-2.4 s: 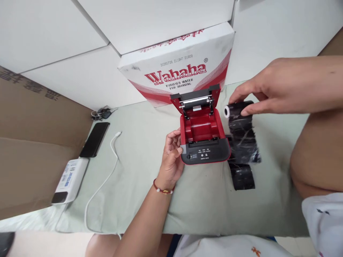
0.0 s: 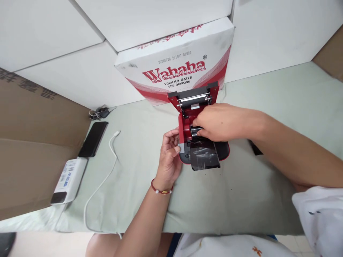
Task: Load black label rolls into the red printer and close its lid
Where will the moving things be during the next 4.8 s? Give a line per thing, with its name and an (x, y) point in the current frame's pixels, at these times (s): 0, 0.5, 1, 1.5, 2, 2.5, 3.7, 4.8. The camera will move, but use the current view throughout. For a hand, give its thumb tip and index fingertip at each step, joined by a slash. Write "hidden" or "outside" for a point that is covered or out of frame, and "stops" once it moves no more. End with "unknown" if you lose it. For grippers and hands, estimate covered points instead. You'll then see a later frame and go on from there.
black label roll: (200, 136) (202, 133) (203, 143) (206, 153) (204, 148) (203, 144) (237, 119) (242, 159)
left hand: (181, 145)/(177, 133) (201, 170)/(191, 152) (196, 175)/(205, 174) (171, 152)/(171, 132) (181, 145)/(168, 124) (185, 144)/(164, 123) (182, 143)/(178, 130) (181, 143)/(178, 130)
right hand: (205, 132)/(204, 133) (200, 95)/(188, 76) (203, 106)/(198, 113) (217, 135)/(221, 142) unknown

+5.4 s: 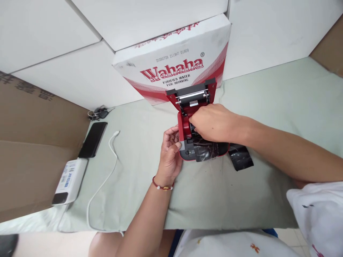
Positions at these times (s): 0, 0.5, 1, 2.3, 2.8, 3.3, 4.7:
black label roll: (200, 134) (200, 131) (200, 131) hidden hidden hidden (250, 137)
black label roll: (240, 156) (240, 156) (240, 156) (240, 156) (240, 156) (240, 156) (245, 121)
left hand: (181, 141)/(177, 129) (182, 141)/(177, 130) (170, 143)/(164, 124) (182, 143)/(162, 121) (184, 142)/(169, 125) (182, 141)/(178, 128) (181, 141)/(178, 129)
right hand: (199, 125)/(199, 130) (202, 98)/(193, 102) (212, 110)/(213, 114) unknown

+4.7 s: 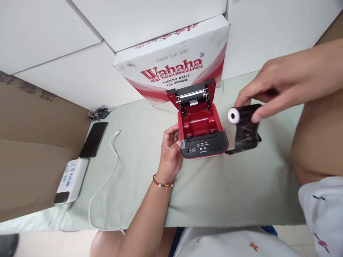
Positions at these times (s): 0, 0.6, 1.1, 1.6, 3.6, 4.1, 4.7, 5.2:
black label roll: (258, 138) (258, 138) (258, 138) (258, 138) (258, 138) (258, 138) (246, 119) (208, 135)
black label roll: (244, 120) (201, 132) (201, 132) (201, 132) (200, 133) (231, 119) (237, 152) (237, 152)
left hand: (181, 140)/(178, 128) (182, 139)/(178, 128) (180, 139)/(178, 129) (171, 140)/(170, 125) (179, 139)/(178, 128) stops
right hand: (251, 117)/(239, 110) (204, 126)/(202, 125) (198, 112)/(197, 118) unknown

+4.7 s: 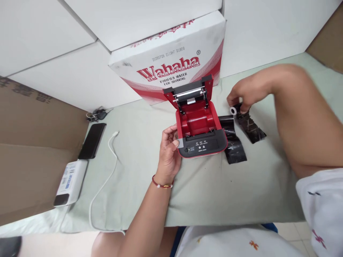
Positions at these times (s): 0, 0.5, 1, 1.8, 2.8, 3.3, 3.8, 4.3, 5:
black label roll: (244, 117) (207, 134) (198, 133) (198, 137) (198, 142) (197, 144) (198, 130) (242, 116) (241, 136)
black label roll: (230, 135) (230, 135) (230, 135) (230, 135) (230, 135) (230, 135) (230, 135) (230, 135) (244, 128)
left hand: (178, 139)/(176, 128) (178, 138)/(177, 129) (177, 143)/(174, 129) (197, 160)/(200, 157) (182, 142)/(161, 122) (182, 142)/(168, 128) (181, 141)/(176, 129) stops
right hand: (243, 111)/(233, 108) (205, 131)/(199, 133) (202, 123)/(202, 126) unknown

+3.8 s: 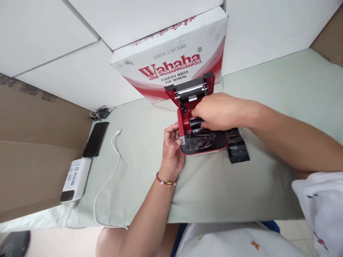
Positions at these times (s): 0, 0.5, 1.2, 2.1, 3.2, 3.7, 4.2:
black label roll: (199, 128) (244, 114) (243, 133) stops
black label roll: (236, 146) (236, 146) (246, 126) (200, 130) (206, 142) (206, 142) (199, 129)
left hand: (182, 138)/(178, 127) (182, 138)/(177, 127) (183, 138)/(178, 128) (182, 137)/(178, 129) (175, 155)/(169, 128) (181, 137)/(162, 119) (184, 137)/(165, 118)
right hand: (205, 124)/(202, 124) (240, 103)/(237, 102) (246, 121)/(233, 118) (204, 124)/(204, 125) (222, 120)/(228, 126) (216, 117)/(223, 126) (226, 143)/(225, 148)

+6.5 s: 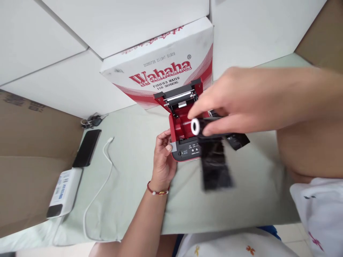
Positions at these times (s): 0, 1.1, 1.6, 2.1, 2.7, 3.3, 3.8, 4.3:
black label roll: (208, 134) (193, 138) (194, 148) (192, 148) (195, 155) (193, 142) (189, 135) hidden
left hand: (171, 144)/(170, 132) (192, 164)/(200, 164) (192, 165)/(201, 164) (174, 164)/(170, 149) (172, 145)/(163, 130) (174, 144)/(165, 128) (173, 144)/(171, 131) (172, 143)/(170, 132)
right hand: (208, 128)/(209, 129) (186, 98)/(181, 94) (215, 133)/(215, 140) (208, 132)/(210, 137) (218, 140)/(217, 147) (204, 132)/(204, 141) (195, 125)/(191, 127) unknown

